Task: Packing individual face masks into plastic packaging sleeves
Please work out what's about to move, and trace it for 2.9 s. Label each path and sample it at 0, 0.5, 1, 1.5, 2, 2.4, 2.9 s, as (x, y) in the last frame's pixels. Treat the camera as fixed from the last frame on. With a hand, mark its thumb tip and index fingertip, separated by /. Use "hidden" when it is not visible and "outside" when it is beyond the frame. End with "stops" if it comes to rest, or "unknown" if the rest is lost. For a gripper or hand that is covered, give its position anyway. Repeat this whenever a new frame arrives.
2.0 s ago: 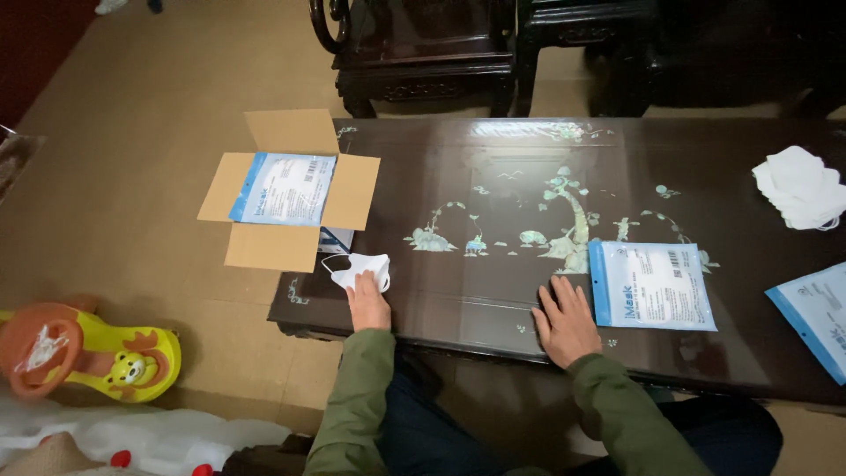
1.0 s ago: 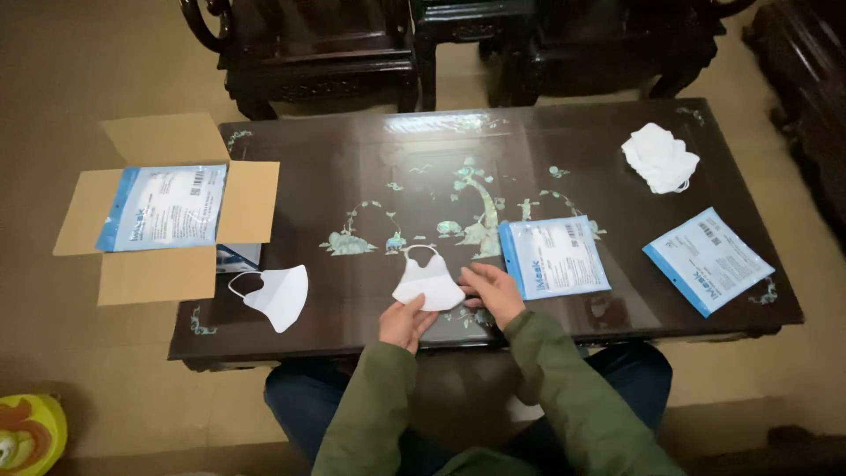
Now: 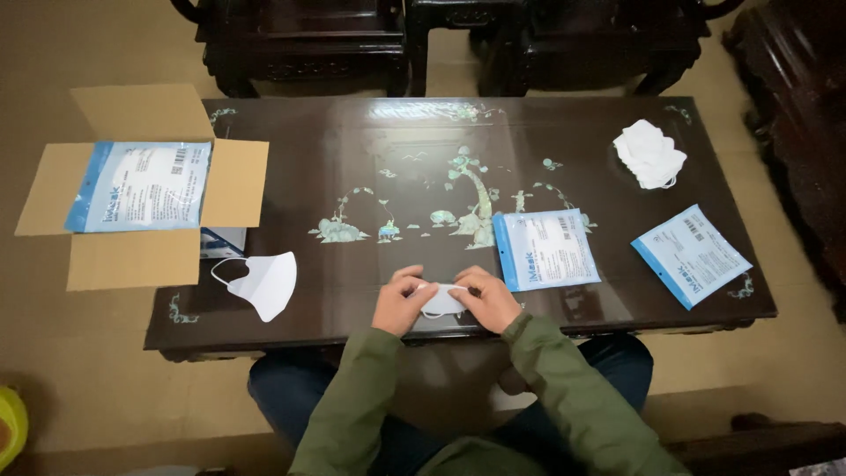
white face mask: (443, 300) (436, 294) (464, 290) (467, 294) hidden hidden hidden
blue and white plastic sleeve: (546, 249) (544, 250) (507, 263) (503, 268) (479, 277) (475, 290) (469, 291)
left hand: (437, 290)/(431, 285) (433, 279)/(430, 284) (457, 281)/(459, 281) (465, 287)/(461, 294) (480, 282)/(472, 280) (459, 288)/(452, 287) (461, 292)/(454, 291)
right hand: (454, 294)/(453, 292) (507, 259)/(527, 246) (487, 294)/(490, 291) (485, 292)/(492, 291) (464, 312)/(471, 307) (498, 291)/(506, 270) (485, 300)/(498, 285)

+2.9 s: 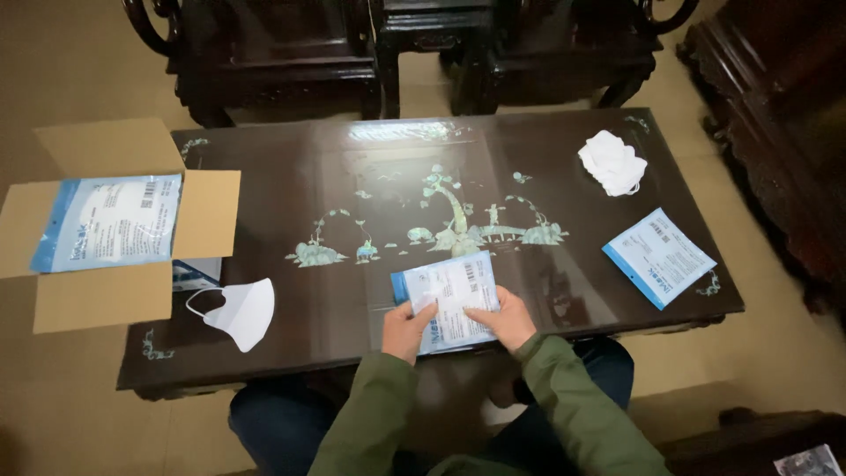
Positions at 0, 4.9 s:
blue and white plastic sleeve: (448, 303) (472, 255)
left hand: (440, 304)/(434, 304) (377, 269)/(370, 258)
right hand: (465, 311)/(477, 295) (551, 267)/(562, 259)

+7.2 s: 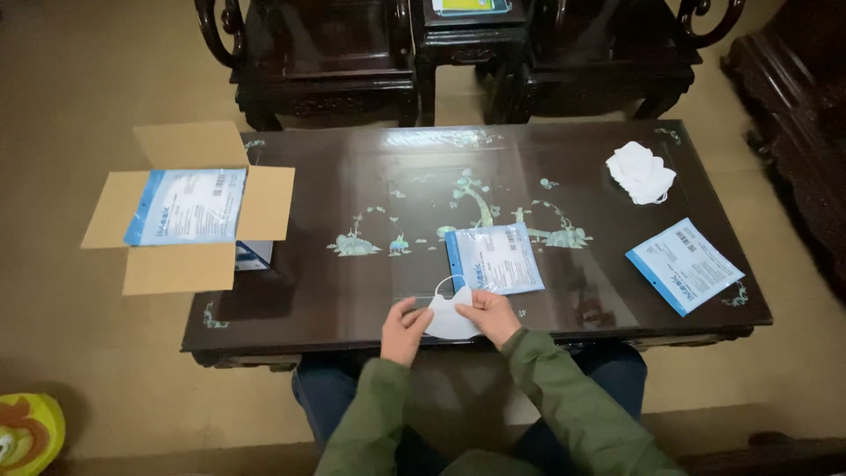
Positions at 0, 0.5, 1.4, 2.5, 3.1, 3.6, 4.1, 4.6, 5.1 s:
white face mask: (451, 316) (455, 314) (430, 298) hidden hidden hidden hidden hidden hidden
blue and white plastic sleeve: (493, 260) (493, 260) (492, 263) (459, 281) (461, 294) (447, 289) (437, 287) (452, 285) (418, 280)
left hand: (435, 315)/(417, 304) (450, 319)/(444, 303) (438, 289)/(430, 294) (459, 281)/(454, 281) (450, 292)/(434, 286) (459, 298)/(442, 273) (458, 305)/(444, 277) (431, 291)/(394, 276) (411, 291)/(396, 297)
right hand: (453, 308)/(455, 300) (462, 312)/(471, 275) (461, 286)/(474, 274) (448, 317)/(458, 318) (478, 295)/(486, 287) (474, 293)/(491, 269) (460, 290)/(485, 274) (460, 285)/(472, 283) (491, 287)/(512, 266)

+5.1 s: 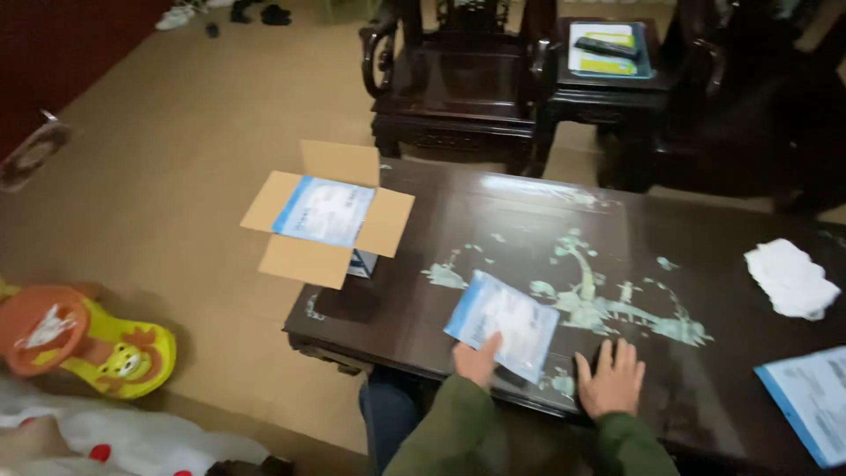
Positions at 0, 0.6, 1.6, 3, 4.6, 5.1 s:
blue and white plastic sleeve: (502, 325) (325, 214) (332, 230) (316, 217) hidden hidden
stack of white face masks: (792, 279) (792, 279) (792, 279) (792, 279) (772, 288) (767, 288)
left hand: (494, 335)/(476, 336) (314, 215)/(294, 222) (361, 220)/(332, 194) (353, 208)/(341, 188) unknown
right hand: (578, 356)/(607, 341) (578, 359)/(607, 345) (578, 360)/(605, 347) (572, 357)/(601, 344) (798, 283)/outside (765, 270)/(826, 296)

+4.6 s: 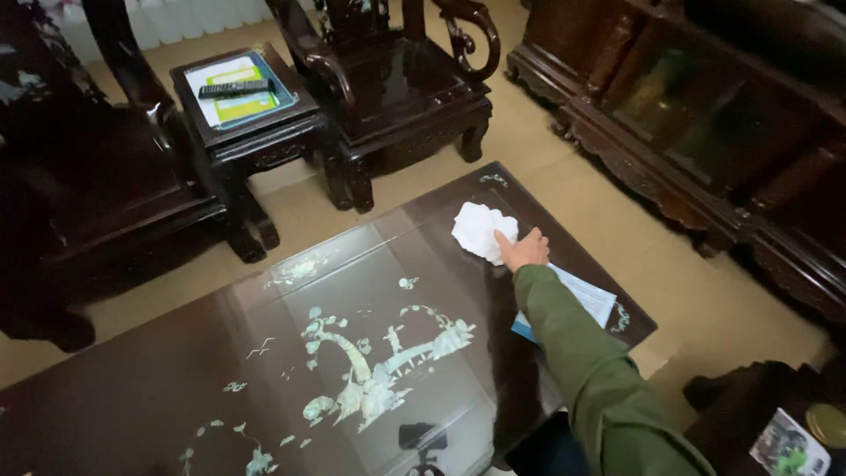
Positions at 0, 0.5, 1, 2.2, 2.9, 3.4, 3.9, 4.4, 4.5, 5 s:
stack of white face masks: (484, 233) (481, 238) (425, 292) outside outside stops
right hand: (492, 233)/(537, 231) (469, 235)/(511, 226) (421, 291)/(438, 281) (376, 458)/(389, 414) (379, 454)/(389, 417) outside (361, 468)/(354, 473) outside (364, 466)/(365, 475) (363, 457)/(371, 443)

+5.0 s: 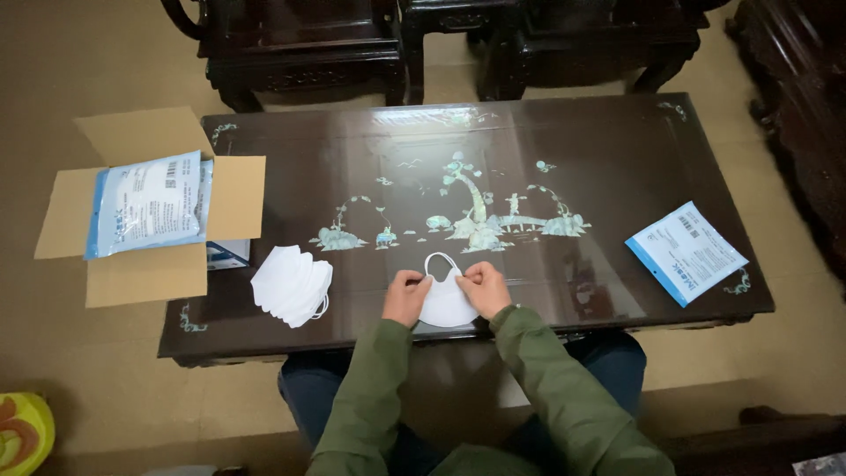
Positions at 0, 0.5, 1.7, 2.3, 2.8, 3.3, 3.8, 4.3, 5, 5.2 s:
white face mask: (447, 301) (446, 312) (396, 294) (398, 294) (457, 290) (460, 283) hidden hidden hidden hidden
blue and white plastic sleeve: (686, 253) (686, 253) (587, 254) (498, 267) (503, 263) (496, 272) (478, 284) (478, 282) (547, 262) (571, 258)
left hand: (432, 280)/(421, 278) (444, 301)/(439, 292) (399, 287)/(392, 290) (406, 284)/(394, 287) (460, 281)/(456, 283) (454, 270)/(461, 281) (472, 287)/(463, 283) (464, 283)/(458, 290) (406, 289)/(388, 271) (407, 290)/(387, 270)
right hand: (459, 280)/(467, 275) (454, 298)/(454, 294) (547, 287)/(564, 271) (478, 293)/(483, 275) (482, 289)/(486, 288) (470, 296)/(473, 300) (513, 286)/(521, 271) (479, 289)/(487, 265) (536, 276)/(533, 256) (558, 264)/(562, 243)

